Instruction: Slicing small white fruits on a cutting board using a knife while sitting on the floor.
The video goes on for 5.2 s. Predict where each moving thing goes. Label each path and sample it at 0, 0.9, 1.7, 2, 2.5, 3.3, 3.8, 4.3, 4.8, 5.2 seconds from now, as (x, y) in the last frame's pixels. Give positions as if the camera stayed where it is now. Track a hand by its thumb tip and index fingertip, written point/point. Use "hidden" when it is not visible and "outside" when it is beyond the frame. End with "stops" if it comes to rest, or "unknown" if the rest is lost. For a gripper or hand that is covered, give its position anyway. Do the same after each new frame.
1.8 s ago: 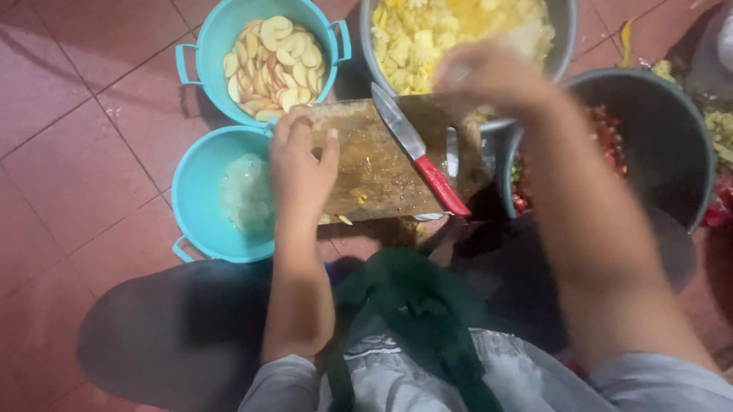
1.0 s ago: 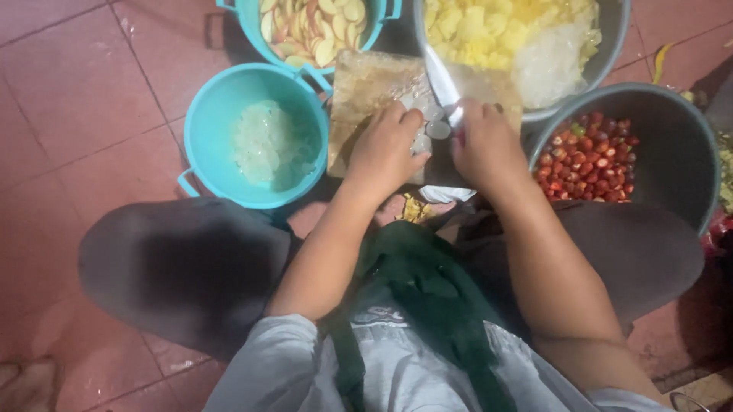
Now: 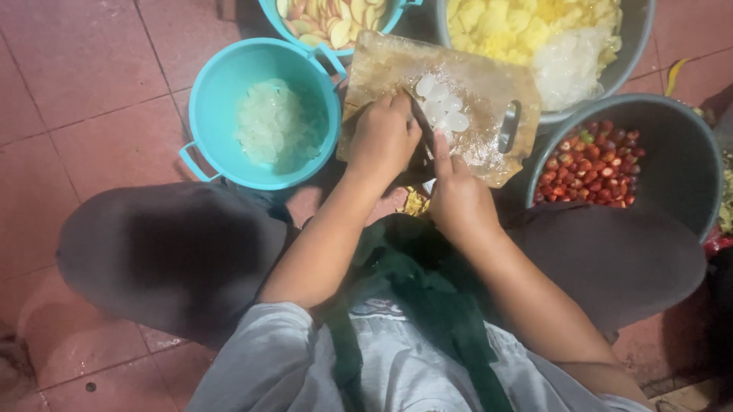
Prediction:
red-handled knife: (434, 147) (446, 148) (450, 154) (451, 149) (446, 150) (469, 147) (478, 146) (430, 158) (429, 153) (441, 144)
left hand: (413, 122)/(406, 107) (420, 127)/(418, 105) (418, 124)/(412, 98) (429, 124)/(419, 98) (418, 118)/(411, 93) (414, 101)/(408, 76) (424, 106)/(430, 81) (372, 76)/(371, 64) (391, 98)/(388, 91) (402, 122)/(407, 98)
right hand: (430, 185)/(444, 131) (454, 172)/(459, 124) (458, 181)/(462, 132) (456, 177)/(462, 129) (458, 179)/(458, 129) (478, 168)/(476, 121) (483, 165)/(488, 116) (447, 180)/(437, 135) (448, 175)/(439, 134) (456, 167)/(448, 122)

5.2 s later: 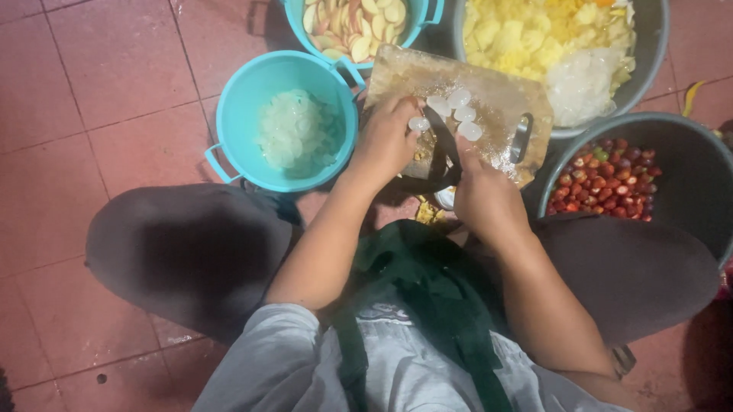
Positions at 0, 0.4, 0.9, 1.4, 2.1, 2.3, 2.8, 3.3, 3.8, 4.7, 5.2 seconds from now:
red-handled knife: (454, 156) (455, 155) (442, 153) (479, 163) (461, 163) (436, 170) (447, 147) (448, 151) (450, 163) (521, 160) (442, 161)
handful of small white fruits: (449, 116) (450, 116) (450, 117) (443, 120) (450, 116) (444, 114) (442, 112) (444, 111) (441, 110) (465, 129) (440, 118)
left hand: (416, 133)/(421, 111) (412, 127)/(415, 117) (412, 129)/(414, 118) (429, 134)/(429, 116) (414, 140)/(413, 130) (397, 132)/(393, 120) (408, 127)/(407, 114) (405, 126)/(408, 115) (405, 123)/(405, 115) (450, 117)/(461, 107) (395, 124)/(395, 110)
right hand: (467, 178)/(461, 135) (468, 180)/(460, 138) (450, 180)/(446, 133) (488, 178)/(480, 138) (477, 195)/(465, 143) (454, 191)/(441, 147) (463, 175)/(451, 134) (463, 171)/(449, 132) (463, 174)/(453, 145) (534, 186)/(525, 137) (466, 187)/(446, 144)

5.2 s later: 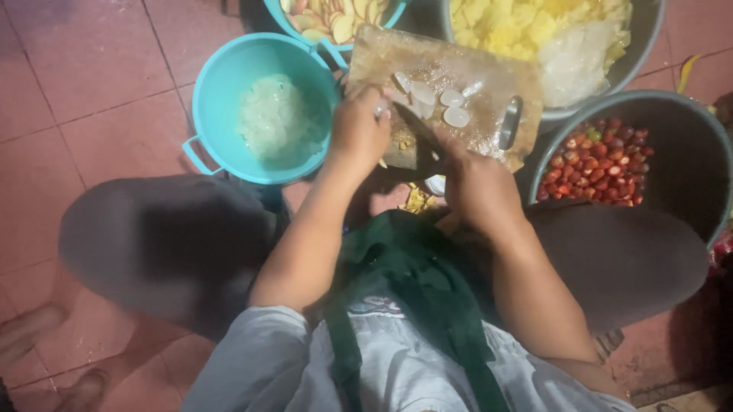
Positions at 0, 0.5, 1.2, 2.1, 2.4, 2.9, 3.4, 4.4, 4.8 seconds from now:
red-handled knife: (435, 145) (435, 143) (478, 139) (459, 145) (482, 127) (488, 131) (478, 134) (441, 140) (447, 140)
left hand: (387, 108)/(386, 92) (404, 119)/(397, 102) (420, 114)/(420, 91) (414, 110)/(413, 90) (441, 130)/(447, 115) (448, 135)/(451, 127) (439, 128)/(441, 116) (393, 104)/(396, 88) (414, 128)/(417, 110)
right hand: (460, 173)/(440, 128) (444, 163)/(438, 121) (486, 156)/(484, 116) (468, 163)/(465, 120) (490, 143)/(489, 102) (493, 144)/(498, 107) (484, 147)/(484, 106) (453, 161)/(449, 124) (459, 161)/(455, 120)

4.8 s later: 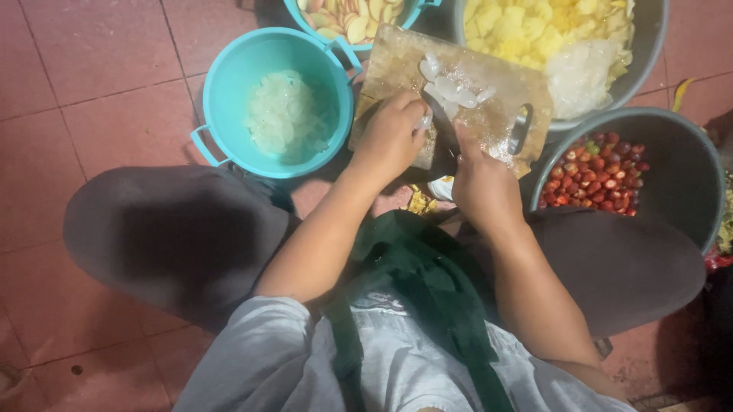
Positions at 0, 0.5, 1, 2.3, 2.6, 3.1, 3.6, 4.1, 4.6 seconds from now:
red-handled knife: (451, 142) (447, 149) (436, 147) (507, 150) (501, 149) (491, 158) (513, 143) (467, 153) (479, 145)
handful of small white fruits: (446, 92) (446, 93) (442, 99) (466, 99) (464, 99) (463, 98) (451, 113) (455, 102) (448, 110)
left hand: (419, 129)/(423, 111) (427, 123)/(421, 112) (421, 125)/(415, 114) (460, 116)/(468, 107) (457, 113)/(465, 108) (452, 110)/(458, 108) (447, 134)/(452, 80) (456, 115)/(456, 73) (443, 139)/(452, 85)
right hand: (463, 163)/(460, 122) (459, 175)/(456, 128) (429, 181)/(446, 121) (529, 174)/(517, 133) (513, 165)/(505, 126) (502, 172)/(492, 130) (523, 162)/(522, 125) (473, 165)/(473, 131) (486, 163)/(486, 137)

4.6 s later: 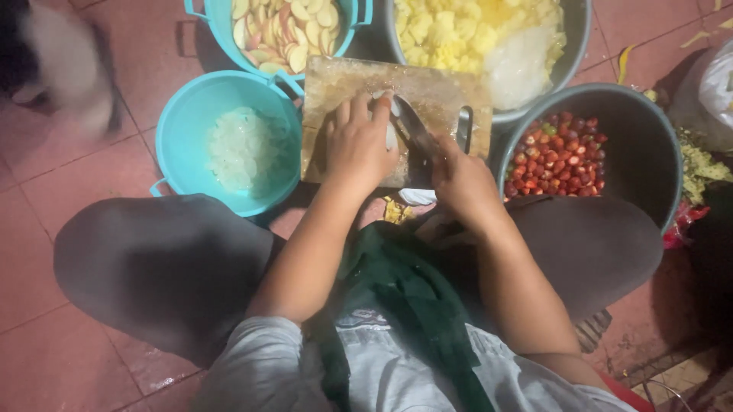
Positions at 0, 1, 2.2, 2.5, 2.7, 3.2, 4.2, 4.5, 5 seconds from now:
red-handled knife: (428, 144) (431, 150) (434, 137) (456, 127) (464, 122) (445, 130) (443, 141) stops
handful of small white fruits: (391, 117) (386, 97) (388, 119) (388, 119) (388, 119) (402, 120) (401, 88) (406, 95) (262, 105)
left hand: (394, 144)/(390, 92) (385, 105)/(381, 84) (337, 84)/(334, 77) (254, 84)/(232, 70) (356, 107)/(325, 66) (396, 132)/(394, 83) (382, 117)/(389, 103) (399, 107)/(393, 88) (244, 107)/(211, 70)
right hand: (437, 160)/(434, 136) (434, 156)/(435, 134) (433, 142)/(434, 120) (454, 135)/(455, 111) (458, 134)/(458, 112) (449, 137)/(447, 114) (397, 120)/(391, 106) (410, 110)/(398, 91) (279, 122)/(245, 88)

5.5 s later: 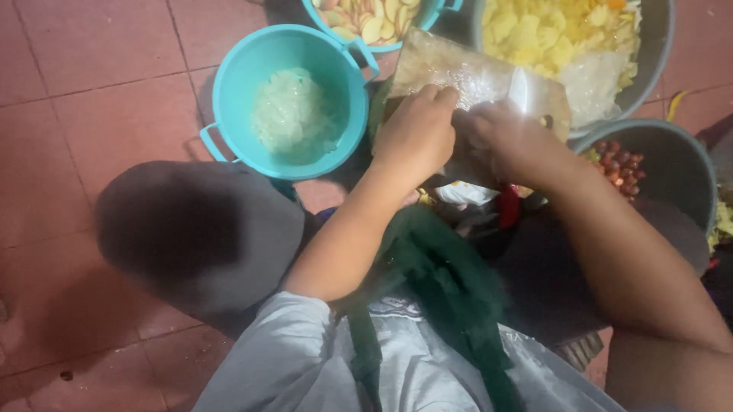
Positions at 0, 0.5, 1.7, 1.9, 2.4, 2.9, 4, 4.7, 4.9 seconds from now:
left hand: (440, 121)/(449, 102) (460, 141)/(470, 100) (462, 140)/(476, 119) (465, 136)/(474, 125) (445, 87)/(461, 86) (314, 45)/(304, 39) (367, 39)/(352, 23) (368, 43)/(362, 30) (371, 43)/(365, 31)
right hand: (477, 153)/(457, 124) (495, 122)/(491, 113) (498, 119)/(491, 107) (500, 123)/(492, 112) (481, 134)/(457, 107) (630, 61)/(630, 56) (564, 107)/(573, 112) (567, 119)/(566, 116) (581, 114)/(578, 112)

